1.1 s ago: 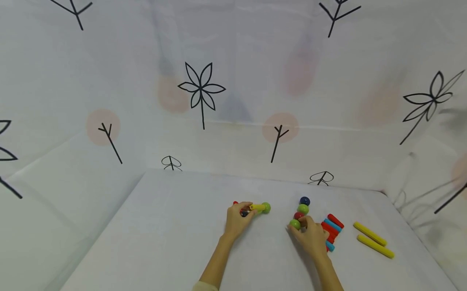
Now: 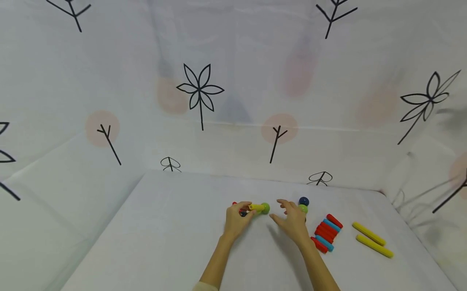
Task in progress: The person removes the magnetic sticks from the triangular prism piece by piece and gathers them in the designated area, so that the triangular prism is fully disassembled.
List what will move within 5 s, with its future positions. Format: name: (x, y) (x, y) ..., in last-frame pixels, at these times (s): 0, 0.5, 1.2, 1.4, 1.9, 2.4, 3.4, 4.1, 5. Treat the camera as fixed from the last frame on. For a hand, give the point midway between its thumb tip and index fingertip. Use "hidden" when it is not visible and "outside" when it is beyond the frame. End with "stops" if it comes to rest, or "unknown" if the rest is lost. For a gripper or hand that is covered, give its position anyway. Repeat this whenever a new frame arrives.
long yellow magnetic stick: (256, 207) (254, 208) (267, 201) (273, 198) (281, 204) (282, 208) (279, 211) (291, 212) (346, 239)
left hand: (260, 208) (258, 210) (251, 216) stops
right hand: (281, 209) (260, 209) (268, 201) (276, 198) (290, 201) (293, 208) (286, 211) (301, 213) unknown

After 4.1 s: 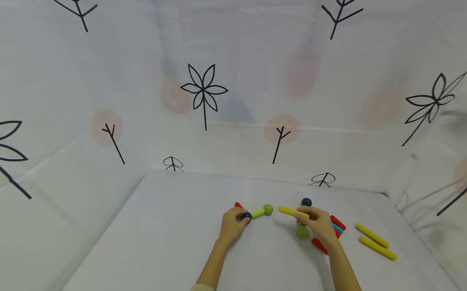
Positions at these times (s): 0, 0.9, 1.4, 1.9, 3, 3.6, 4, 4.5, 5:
long yellow magnetic stick: (294, 213) (349, 241) (380, 257) stops
green magnetic ball: (268, 209) (268, 209) (268, 209) (268, 209) (268, 209) (271, 217) (272, 217) (276, 219) (294, 225)

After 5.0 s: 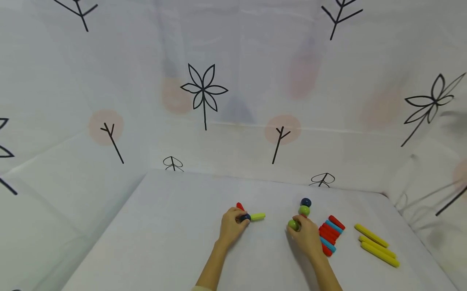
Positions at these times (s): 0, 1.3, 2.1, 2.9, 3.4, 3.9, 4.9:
short lime magnetic stick: (258, 217) (257, 217) (262, 221) (305, 248) (317, 251) stops
right hand: (298, 225) (265, 218) (265, 221) (311, 251) (325, 254) (316, 242) (260, 226)

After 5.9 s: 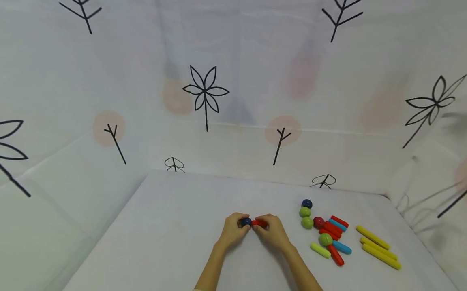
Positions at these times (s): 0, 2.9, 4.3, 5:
dark blue magnetic ball: (247, 222) (277, 218) stops
short red magnetic stick: (259, 224) hidden (379, 277) (379, 277)
red magnetic ball: (318, 222) (318, 222) (318, 222) (309, 218)
short red magnetic stick: (332, 230) (332, 230) (329, 226) (320, 222)
left hand: (256, 223) (286, 219) stops

